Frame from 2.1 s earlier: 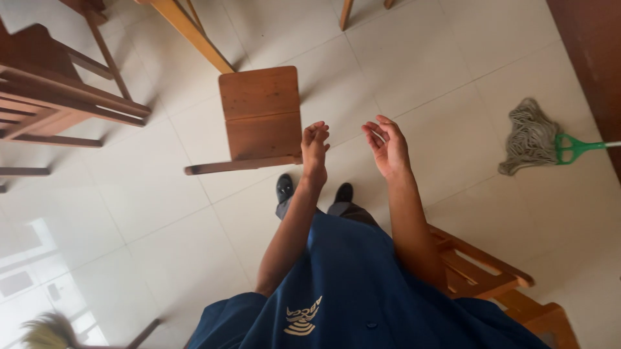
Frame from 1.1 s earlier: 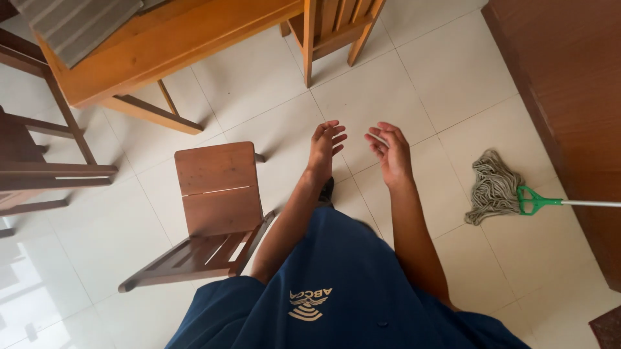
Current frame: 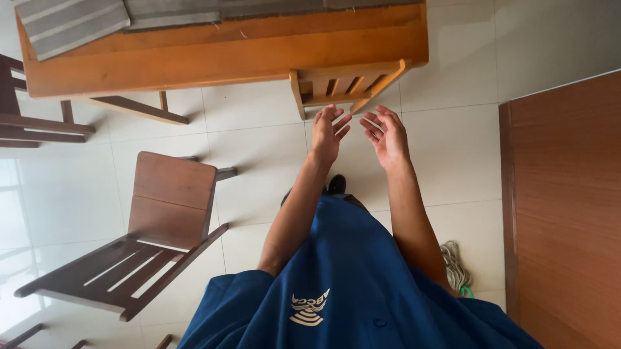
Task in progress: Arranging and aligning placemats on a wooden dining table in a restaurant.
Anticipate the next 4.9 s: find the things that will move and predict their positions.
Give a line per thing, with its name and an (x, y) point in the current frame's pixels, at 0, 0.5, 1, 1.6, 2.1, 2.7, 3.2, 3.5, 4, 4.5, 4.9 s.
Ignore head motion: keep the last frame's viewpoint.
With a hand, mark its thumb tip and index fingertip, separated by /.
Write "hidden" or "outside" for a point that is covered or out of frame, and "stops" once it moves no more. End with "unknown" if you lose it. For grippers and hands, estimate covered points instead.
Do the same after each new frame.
light brown wooden chair with slatted back: (344, 87) (344, 87) (348, 114) (345, 118) (343, 130) (352, 164) (359, 193) (361, 202) stops
left hand: (332, 107)/(334, 105) (321, 67)/(323, 76) (318, 73)/(313, 79) (327, 109)/(324, 113) (331, 157)/(330, 159) (358, 223)/(354, 221) (366, 267)/(356, 264) (372, 279)/(365, 274) (373, 287)/(363, 280) (373, 287)/(365, 281) (376, 288)/(369, 276)
right hand: (381, 116)/(378, 107) (386, 58)/(385, 66) (377, 62)/(368, 74) (382, 99)/(377, 106) (396, 152)/(387, 157) (417, 211)/(414, 215) (423, 264)/(414, 259) (427, 271)/(417, 267) (430, 280)/(420, 272) (426, 274)/(417, 270) (418, 262)/(414, 262)

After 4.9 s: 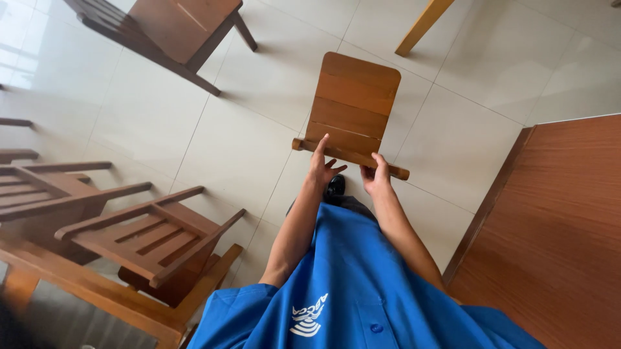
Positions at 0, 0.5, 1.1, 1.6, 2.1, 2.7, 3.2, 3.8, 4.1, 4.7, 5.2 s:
light brown wooden chair with slatted back: (351, 114) (352, 102) (362, 60) (377, 30) (389, 11) outside stops
left hand: (326, 137)/(325, 142) (335, 121)/(336, 117) (350, 52)/(350, 50) outside outside outside outside outside outside outside outside
right hand: (376, 151)/(372, 158) (380, 132)/(381, 132) (395, 65)/(395, 69) outside/(422, 0) outside outside outside outside outside outside outside

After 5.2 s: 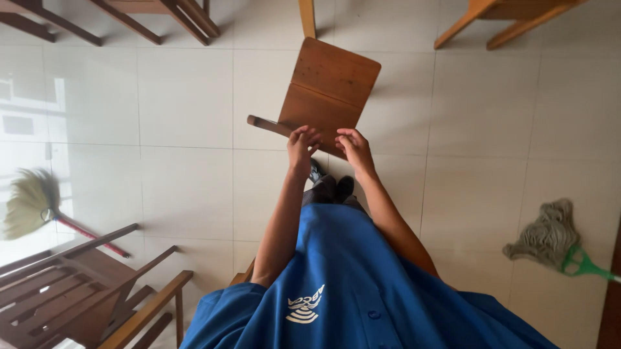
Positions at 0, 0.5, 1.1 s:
left hand: (307, 132)/(308, 128) (290, 131)/(285, 131) (298, 130)/(309, 134)
right hand: (342, 137)/(339, 133) (329, 153)/(326, 155) (338, 145)/(333, 149)

